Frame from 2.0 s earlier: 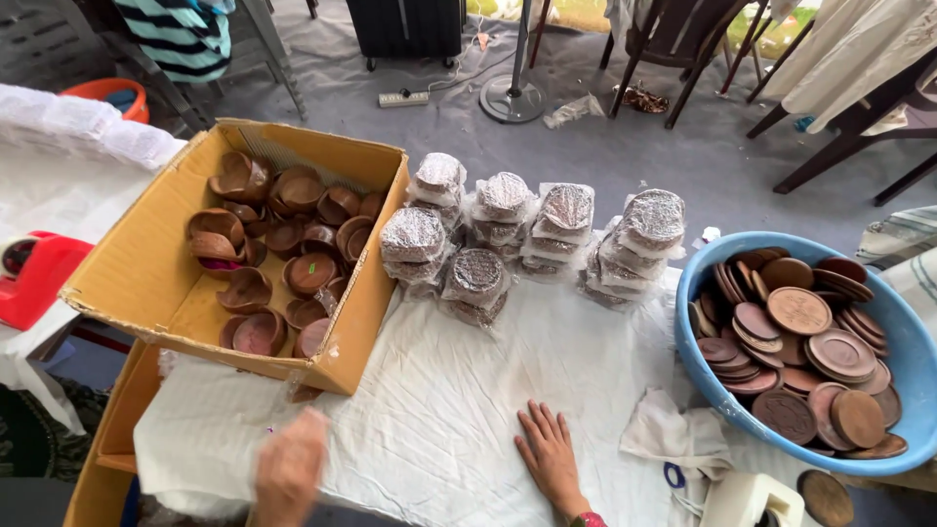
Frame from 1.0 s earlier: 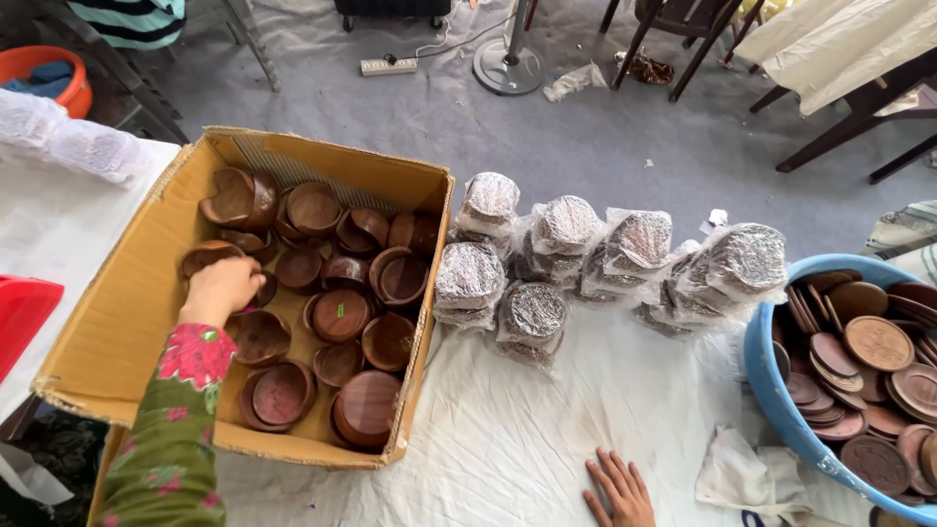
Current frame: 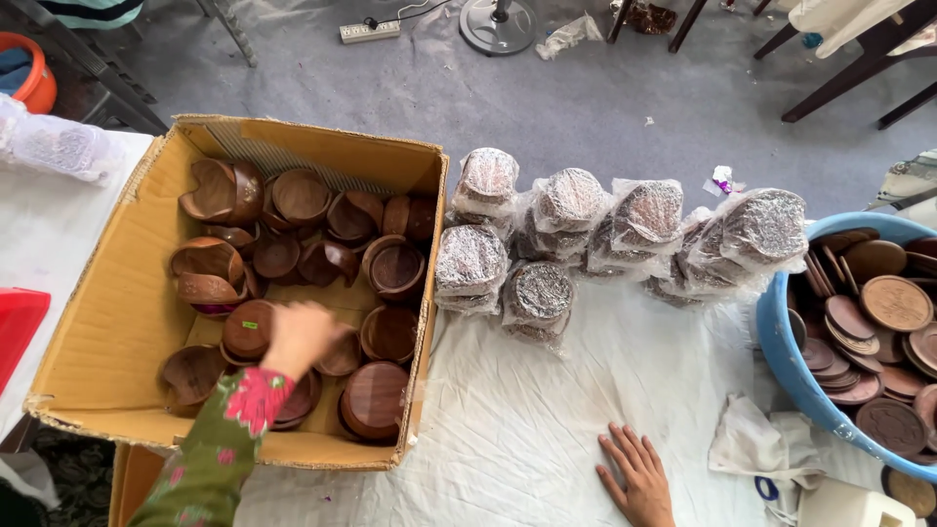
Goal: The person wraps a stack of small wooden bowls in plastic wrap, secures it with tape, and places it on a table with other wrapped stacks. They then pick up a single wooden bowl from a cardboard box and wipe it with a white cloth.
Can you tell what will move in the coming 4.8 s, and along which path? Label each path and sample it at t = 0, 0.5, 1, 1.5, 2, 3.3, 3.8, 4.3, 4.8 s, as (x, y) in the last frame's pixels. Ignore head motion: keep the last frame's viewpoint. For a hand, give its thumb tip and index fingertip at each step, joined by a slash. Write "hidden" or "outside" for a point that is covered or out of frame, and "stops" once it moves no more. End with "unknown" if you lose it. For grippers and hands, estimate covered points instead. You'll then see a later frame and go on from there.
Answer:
notched wooden bowl: (375, 400) (380, 414) (365, 344) (582, 420) (594, 406) (594, 406) (598, 408) (591, 420) (563, 390)
white cloth: (761, 444) (761, 444) (761, 444) (761, 444) (751, 429) (596, 418) (599, 424) (592, 380) (568, 395)
left hand: (346, 335)/(323, 328) (380, 446)/(404, 374) (359, 389)/(358, 320) (536, 404)/(572, 396) (568, 442)/(559, 427) (554, 445)/(549, 422) (558, 443)/(551, 422) (609, 416)/(602, 392) (577, 374)/(588, 371)
right hand: (599, 466)/(603, 435) (600, 467)/(604, 436) (602, 467)/(606, 435) (607, 471)/(617, 440) (733, 455)/(756, 437) (582, 450)/(580, 435) (592, 461)/(599, 441) (606, 404)/(594, 399) (576, 421)/(573, 407)

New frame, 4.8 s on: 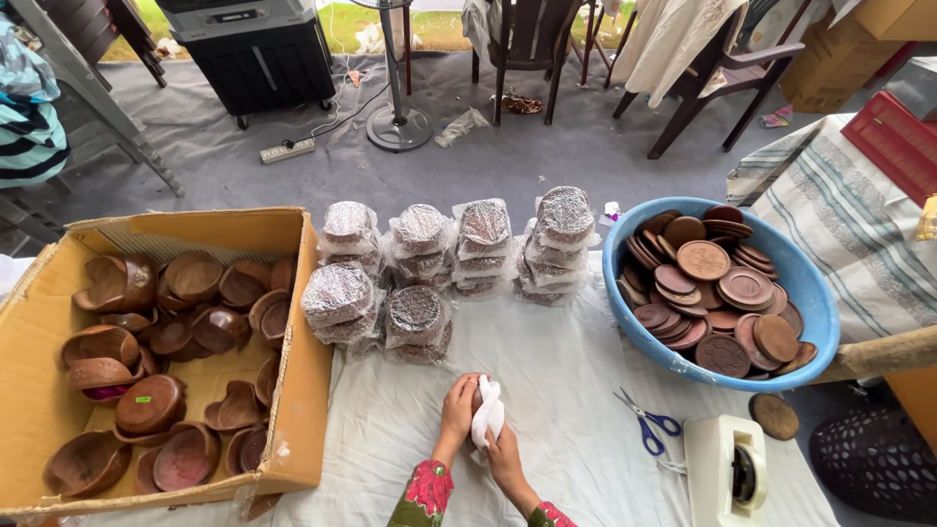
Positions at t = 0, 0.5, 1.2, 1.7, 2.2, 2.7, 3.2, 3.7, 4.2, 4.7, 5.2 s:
notched wooden bowl: (477, 405) (467, 399) (485, 403) (468, 412) (501, 451) (480, 452) (493, 444) (503, 426) stops
white cloth: (488, 411) (478, 413) (496, 413) (478, 417) (510, 419) (492, 435) (490, 423) (487, 432) (487, 421) (500, 422) (489, 432)
left hand: (470, 378)/(483, 375) (459, 367)/(477, 369) (491, 376)/(494, 379) (472, 372)/(478, 370) (494, 408)/(498, 399) (462, 417)/(455, 397) (522, 473)/(462, 421) (522, 466)/(462, 412) (516, 460)/(461, 410) (522, 465)/(467, 410) (520, 466)/(469, 409)
right hand: (484, 427)/(482, 415) (475, 428)/(476, 413) (499, 410)/(485, 416) (476, 437)/(475, 427) (519, 423)/(506, 421) (511, 434)/(511, 416) (494, 439)/(500, 414) (503, 446)/(489, 440) (502, 436)/(495, 418) (514, 435)/(515, 422) (496, 440)/(496, 438)

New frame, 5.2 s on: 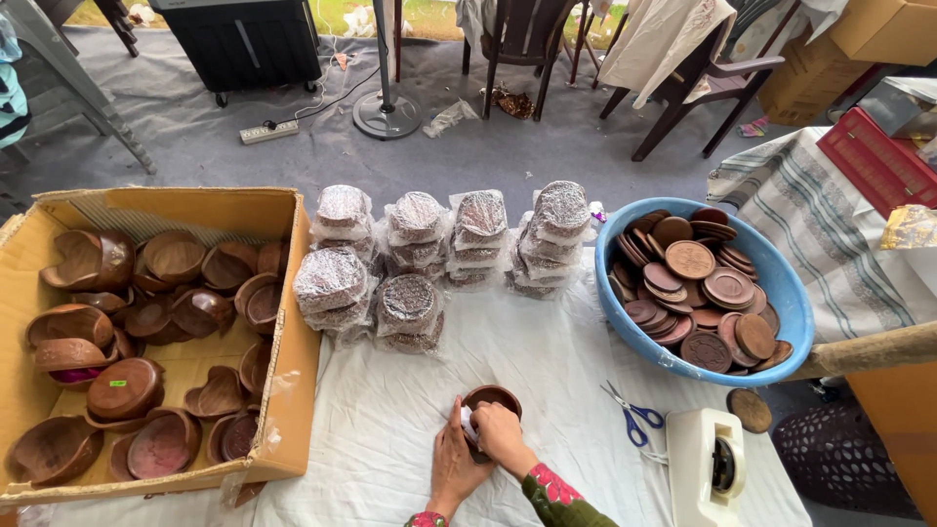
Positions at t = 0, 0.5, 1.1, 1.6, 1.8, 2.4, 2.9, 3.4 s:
white cloth: (470, 423) (483, 412) (476, 412) (484, 432) (479, 431) (512, 407) (482, 396) (480, 384)
left hand: (502, 455)/(453, 398) (500, 457)/(452, 400) (503, 459)/(459, 401) (504, 463)/(457, 402) (495, 454)/(459, 402) (521, 453)/(472, 398) (510, 432)/(472, 383) (518, 453)/(473, 391)
right hand: (477, 430)/(477, 428) (498, 423)/(496, 420) (486, 423)/(480, 420) (490, 440)/(482, 430) (481, 457)/(480, 423) (497, 395)/(488, 404) (486, 404)/(490, 387) (487, 380)/(486, 365)

